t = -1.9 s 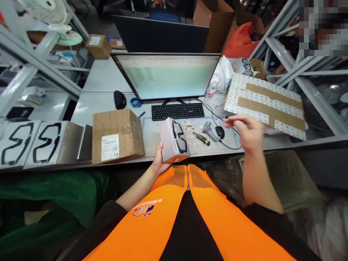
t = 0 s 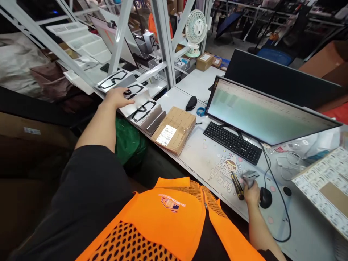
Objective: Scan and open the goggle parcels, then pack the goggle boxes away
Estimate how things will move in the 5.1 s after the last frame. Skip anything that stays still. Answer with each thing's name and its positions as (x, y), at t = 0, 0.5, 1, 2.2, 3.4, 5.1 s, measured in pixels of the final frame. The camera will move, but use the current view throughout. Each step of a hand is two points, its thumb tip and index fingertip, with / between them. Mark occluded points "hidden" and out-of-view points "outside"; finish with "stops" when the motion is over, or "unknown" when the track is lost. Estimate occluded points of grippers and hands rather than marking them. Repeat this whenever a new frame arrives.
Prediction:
brown cardboard parcel: (174, 130) (177, 129) (183, 141) (210, 171) (209, 171) (206, 164)
grey barcode scanner: (250, 178) (248, 179) (259, 179) (250, 161) (250, 175) (254, 177)
left hand: (134, 102)/(124, 90) (168, 130)/(163, 125) (166, 131)/(165, 134) (213, 147)/(208, 150) (209, 142)/(211, 143) (187, 144)/(195, 151)
right hand: (246, 184)/(254, 181) (245, 185)/(254, 182) (255, 185)/(262, 183) (250, 169)/(251, 167) (245, 179)/(256, 177) (241, 168)/(230, 165)

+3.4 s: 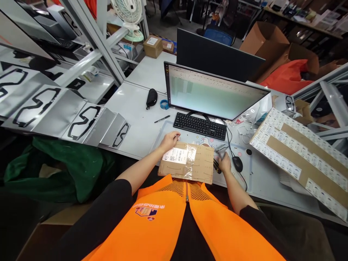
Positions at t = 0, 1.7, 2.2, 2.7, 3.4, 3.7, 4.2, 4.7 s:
brown cardboard parcel: (186, 162) (182, 156) (178, 157) (178, 146) (180, 142) (179, 142) (175, 144) (164, 162)
yellow and black utility knife: (217, 166) hidden hidden (209, 154) (210, 145) (210, 148) (201, 166) (187, 135)
left hand: (177, 136)/(180, 136) (155, 146)/(166, 150) (150, 142)/(160, 145) (165, 135)/(162, 130) (167, 127)/(164, 122) (166, 127)/(164, 122) (154, 142)/(149, 141) (182, 182)/(184, 176)
right hand: (218, 157)/(225, 151) (211, 151)/(202, 150) unknown

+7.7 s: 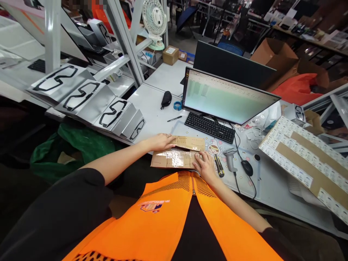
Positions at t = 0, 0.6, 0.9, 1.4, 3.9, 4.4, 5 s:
white goggle box: hidden (177, 158) (177, 158) (177, 158) hidden hidden outside
left hand: (175, 144)/(176, 138) (171, 128)/(166, 133) (168, 126)/(164, 131) (180, 154)/(182, 150) unknown
right hand: (194, 161)/(195, 155) (194, 166)/(194, 156) (198, 172)/(200, 173) (187, 155)/(185, 158) unknown

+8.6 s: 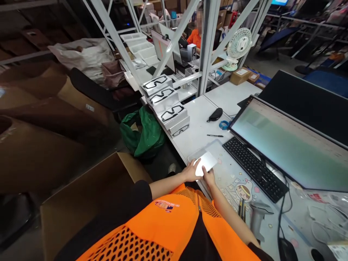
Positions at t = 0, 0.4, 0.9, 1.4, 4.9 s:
white goggle box: (162, 96) (162, 96) (162, 96) (171, 107) hidden
white goggle box: (205, 164) (174, 140) (120, 97) (120, 97) hidden
stack of goggle boxes: (165, 103) (165, 103) (165, 103) (169, 108) (86, 214)
left hand: (201, 179)/(201, 160) (144, 117)/(147, 118) (139, 97)/(142, 97) unknown
right hand: (203, 166)/(206, 165) (198, 154)/(202, 157) (174, 116)/(183, 119) (178, 113)/(180, 114) (120, 194)/(123, 193)

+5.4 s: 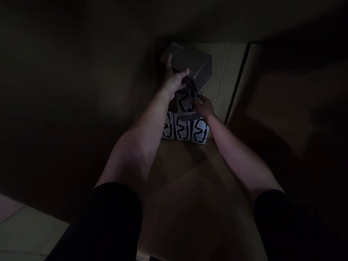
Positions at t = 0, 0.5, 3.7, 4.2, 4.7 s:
left hand: (188, 69)/(173, 53) (180, 52)/(182, 74) unknown
right hand: (190, 99)/(195, 95) (199, 95)/(205, 86) unknown

